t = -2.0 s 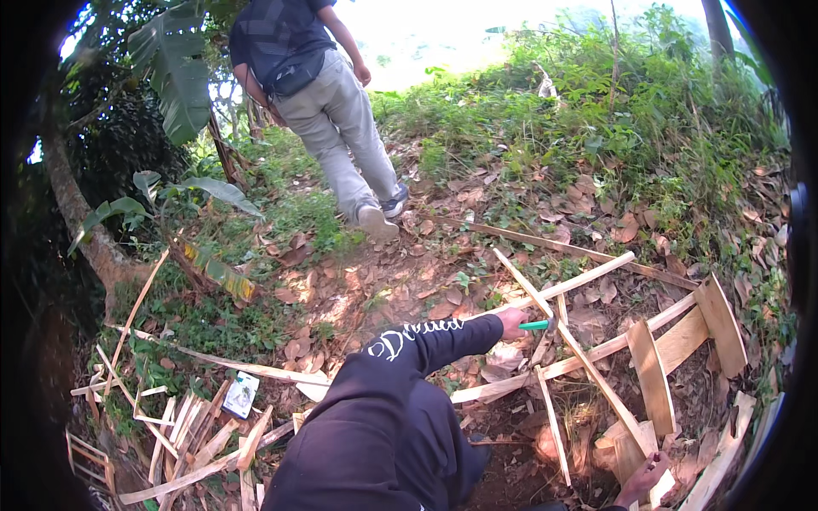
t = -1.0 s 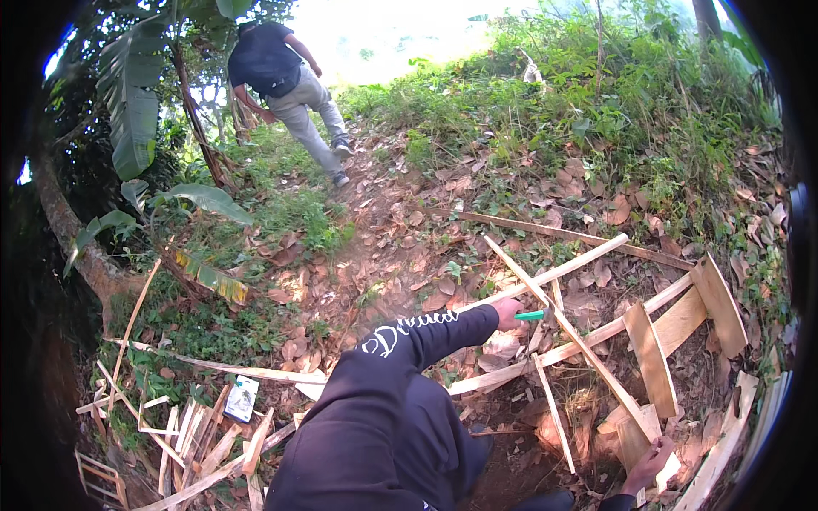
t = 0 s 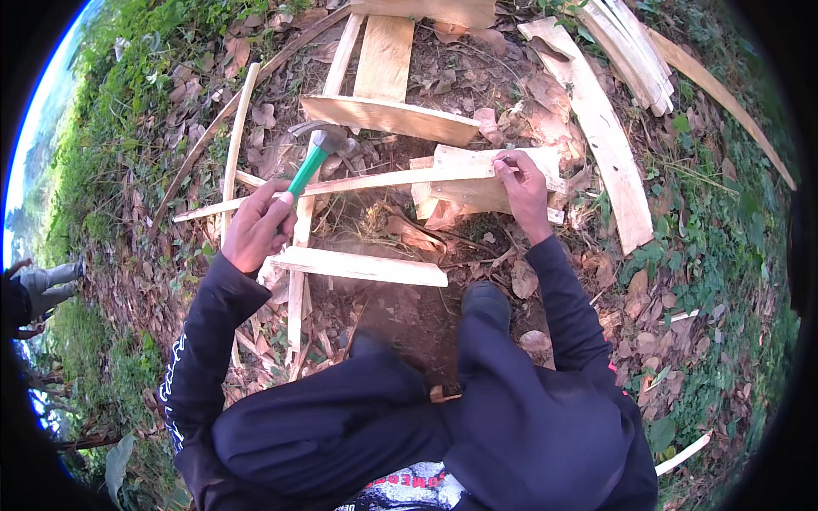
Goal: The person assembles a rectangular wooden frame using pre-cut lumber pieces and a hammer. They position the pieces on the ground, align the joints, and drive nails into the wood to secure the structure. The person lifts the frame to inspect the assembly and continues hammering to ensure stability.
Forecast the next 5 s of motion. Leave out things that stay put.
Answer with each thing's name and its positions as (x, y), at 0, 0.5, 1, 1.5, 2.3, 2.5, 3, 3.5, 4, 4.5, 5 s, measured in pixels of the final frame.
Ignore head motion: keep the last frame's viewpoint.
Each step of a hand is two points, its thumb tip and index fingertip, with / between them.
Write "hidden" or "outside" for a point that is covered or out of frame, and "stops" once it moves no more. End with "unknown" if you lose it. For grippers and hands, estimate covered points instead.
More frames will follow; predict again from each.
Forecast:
green-handled claw hammer: (308, 167) (324, 153) (406, 166) (436, 169) (416, 177) (418, 176) (418, 174) (419, 175) (419, 175) (419, 175) (460, 172)
left hand: (290, 196)/(297, 194) (310, 182)/(317, 175) (382, 201)/(387, 169) (413, 199)/(418, 173) (403, 198)/(403, 180) (406, 198)/(406, 177) (405, 197)/(405, 176) (404, 199)/(403, 178) (403, 198)/(405, 177) (403, 197)/(402, 181) (432, 200)/(436, 175)

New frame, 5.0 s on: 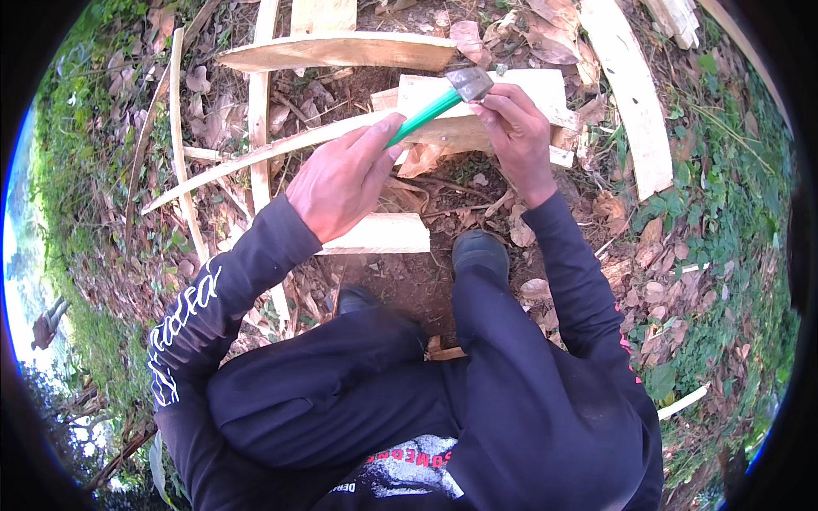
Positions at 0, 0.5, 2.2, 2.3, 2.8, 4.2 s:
green-handled claw hammer: (429, 112) (444, 115) (438, 126) (427, 132) (402, 122) (432, 126)
left hand: (393, 156)/(396, 119) (390, 162)/(403, 122) (396, 163)/(410, 122) (395, 167)/(408, 129) (378, 164)/(383, 131) (390, 163)/(402, 128)
right hand: (482, 109)/(479, 100) (483, 109)/(481, 102) (476, 115)/(463, 81) (476, 113)/(464, 77) (470, 115)/(473, 97) (475, 116)/(469, 84)

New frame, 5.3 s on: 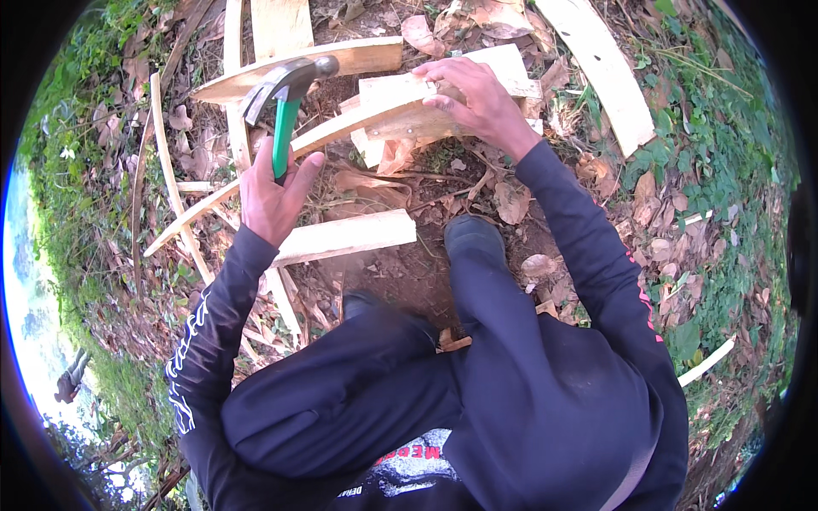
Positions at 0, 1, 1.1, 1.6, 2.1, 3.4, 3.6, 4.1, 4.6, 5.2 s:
green-handled claw hammer: (284, 125) (246, 141) (245, 143) (249, 149) (262, 162) (154, 354) (177, 390) (161, 496) outside outside
long narrow wooden slat: (297, 144) (265, 177) (265, 177) (266, 194) (266, 208) (158, 344) (171, 369) (197, 477) (224, 504) outside
wooden frame with three cross boards: (275, 66) (275, 66) (275, 66) (275, 66) (275, 66) (275, 66) (275, 66) (247, 92) (191, 111) (200, 170)
left hand: (320, 158)/(291, 164) (286, 178)/(270, 160) (285, 180)/(268, 163) (279, 190)/(262, 174) (289, 214)/(274, 183) (195, 367)/(182, 355) (213, 397)/(199, 387) (193, 488)/(186, 477) outside outside
right hand: (427, 100)/(424, 77) (439, 104)/(424, 121) (438, 106)/(425, 125) (437, 128)/(411, 143) (422, 166)/(425, 168) (348, 91)/(334, 74) (280, 136)/(252, 140) (270, 166)/(249, 176) (185, 193)/(169, 193) (162, 243)/(161, 237)

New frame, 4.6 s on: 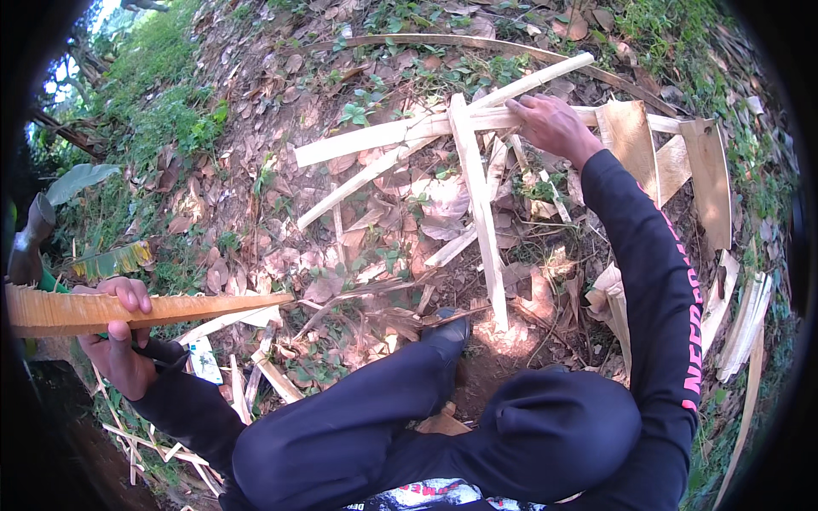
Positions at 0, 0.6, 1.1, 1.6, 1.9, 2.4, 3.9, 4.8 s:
green-handled claw hammer: (41, 275) (54, 352) (83, 260) (112, 221) (114, 239) (262, 83) (546, 239) (540, 248)
long narrow wooden slat: (141, 309) (142, 346) (165, 262) (176, 229) (169, 241) (324, 130) (577, 264) (579, 270)
wooden frame with three cross boards: (613, 141) (509, 117) (505, 145) (505, 145) (505, 145) (505, 148) (539, 155) (556, 170)
hollow wooden box block: (613, 304) (613, 304) (613, 304) (631, 335) (642, 365) (635, 384) stops
left hand: (112, 327)/(104, 292) (111, 378)/(100, 334) (117, 244)/(123, 228) (155, 209)/(164, 195) (157, 223)/(146, 196) (376, 235)/(315, 85) (531, 258)/(538, 241) (530, 265)/(538, 246)
right hand: (521, 125)/(513, 102) (420, 80)/(422, 76) (659, 186)/(676, 180) (610, 340)/(658, 306) (642, 347)/(673, 327) (623, 269)/(639, 266) (622, 298)/(632, 285) (628, 291)/(637, 282)

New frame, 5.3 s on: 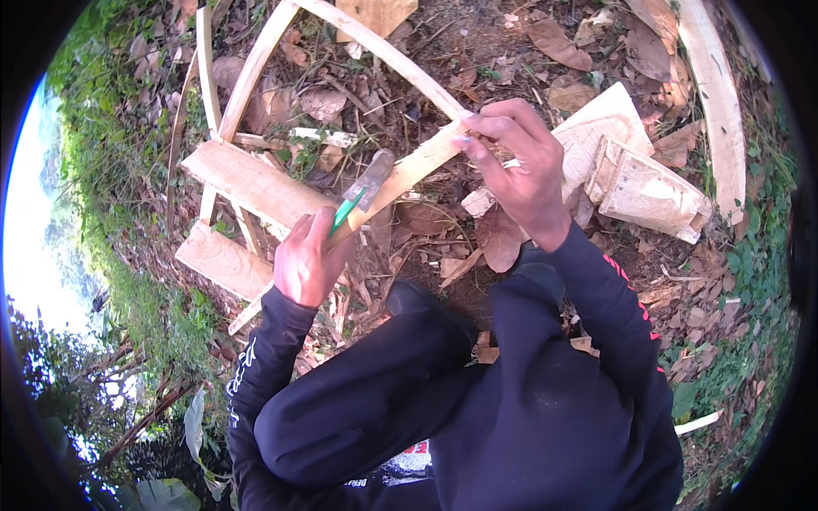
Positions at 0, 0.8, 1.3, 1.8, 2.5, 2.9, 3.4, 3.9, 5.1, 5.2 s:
green-handled claw hammer: (349, 207) (301, 226) (323, 168) (328, 170) (361, 201) (343, 195) (351, 180) (340, 178) (341, 171) (341, 171)
long narrow wooden slat: (345, 226) (340, 237) (372, 208) (371, 207) (377, 226) (369, 218) (364, 200) stops
left hand: (351, 234)/(333, 216) (339, 239)/(316, 221) (371, 203)/(354, 181) (371, 201)/(354, 181) (359, 214)/(362, 195) (376, 209)/(358, 188) (375, 196)/(350, 198) (364, 202)/(343, 206) (367, 200)/(346, 197) unknown
right hand: (467, 141)/(471, 128) (456, 140)/(466, 126) (451, 146)/(469, 114) (445, 145)/(461, 134) (449, 138)/(468, 138) (451, 134)/(468, 132) (402, 171)/(388, 158) (397, 156)/(379, 158) stops

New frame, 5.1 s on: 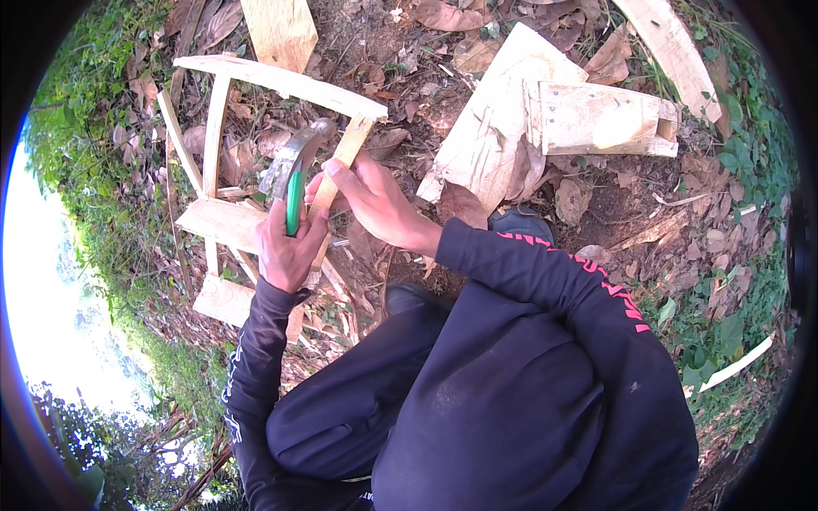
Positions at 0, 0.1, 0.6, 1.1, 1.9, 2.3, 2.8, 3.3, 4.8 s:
green-handled claw hammer: (294, 195) (294, 195) (293, 195) (295, 215) (293, 226) (303, 214) (300, 211) stops
long narrow wooden slat: (316, 217) (316, 217) (316, 216) (333, 234) (314, 230) stops
right hand: (332, 164)/(326, 173) (333, 164)/(327, 173) (333, 164)/(325, 171) (331, 183)/(329, 180) (330, 166)/(323, 168) (339, 162)/(331, 165) stops

